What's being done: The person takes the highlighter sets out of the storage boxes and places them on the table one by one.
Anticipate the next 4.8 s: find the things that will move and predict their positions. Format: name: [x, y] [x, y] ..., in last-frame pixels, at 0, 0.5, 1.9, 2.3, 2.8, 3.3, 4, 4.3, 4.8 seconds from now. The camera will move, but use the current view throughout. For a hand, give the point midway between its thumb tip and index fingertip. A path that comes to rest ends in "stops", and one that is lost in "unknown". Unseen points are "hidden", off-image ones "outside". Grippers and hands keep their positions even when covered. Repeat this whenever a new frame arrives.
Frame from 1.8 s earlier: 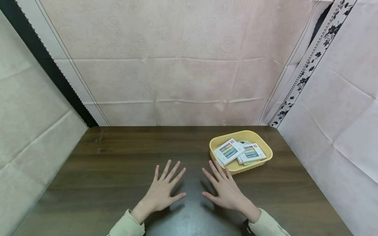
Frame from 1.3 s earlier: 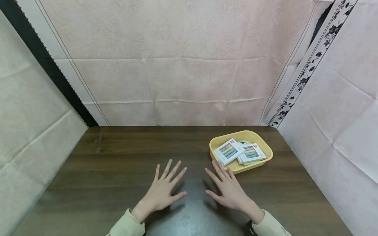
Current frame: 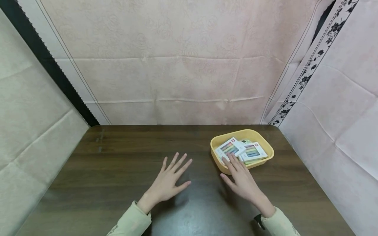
right hand: [220, 167] [230, 161] [258, 140] stops

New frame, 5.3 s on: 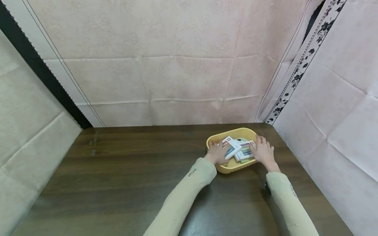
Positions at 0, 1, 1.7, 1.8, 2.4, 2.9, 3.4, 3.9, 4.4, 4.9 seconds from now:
white highlighter set box: [229, 149] [229, 148] [229, 147] [229, 148] [230, 150] [230, 150] [230, 151] [229, 151] [227, 149] [220, 146]
left hand: [229, 153] [229, 152] [230, 151] [230, 150] [228, 147] [229, 149] [227, 153] [225, 153] [219, 150] [213, 148]

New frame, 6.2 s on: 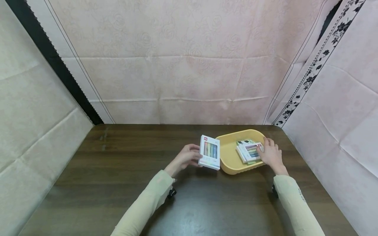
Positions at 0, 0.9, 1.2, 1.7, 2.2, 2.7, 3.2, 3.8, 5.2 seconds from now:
white highlighter set box: [210, 152] [203, 159] [201, 160] [199, 161] [197, 163] stops
left hand: [200, 152] [194, 158] [193, 159] [191, 161] [189, 162] [188, 163] [188, 163] [187, 158] [220, 141]

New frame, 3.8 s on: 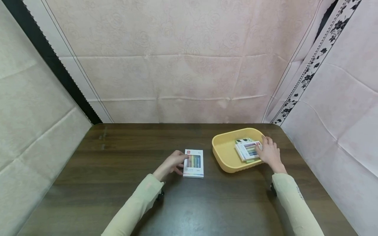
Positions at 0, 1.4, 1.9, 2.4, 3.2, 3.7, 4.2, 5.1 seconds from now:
left hand: [186, 157] [219, 139] [224, 140] [227, 143] [228, 144] [232, 145] stops

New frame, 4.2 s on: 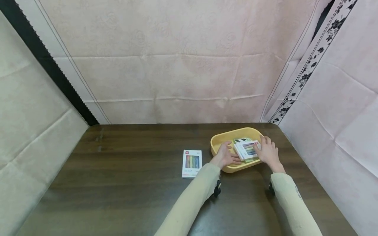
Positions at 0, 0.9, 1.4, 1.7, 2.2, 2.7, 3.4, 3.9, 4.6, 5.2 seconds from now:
white highlighter set box: [249, 149] [249, 150] [245, 151] [243, 148] [243, 149] [243, 149] [241, 147] [237, 146] [230, 146] [221, 151]
left hand: [231, 145] [230, 144] [234, 146] [236, 147] [235, 148] [236, 148] [234, 145] [228, 141] [217, 131] [209, 131]

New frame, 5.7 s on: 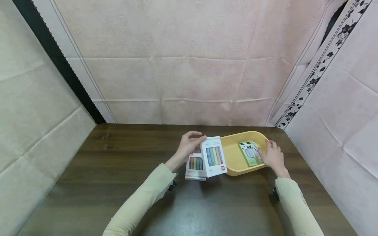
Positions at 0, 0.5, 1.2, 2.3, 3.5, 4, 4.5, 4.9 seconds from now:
white highlighter set box: [214, 157] [199, 159] [184, 161] [174, 160] [176, 162] stops
left hand: [202, 136] [190, 138] [176, 141] [168, 141] [169, 145] [168, 145] [170, 147] [170, 148]

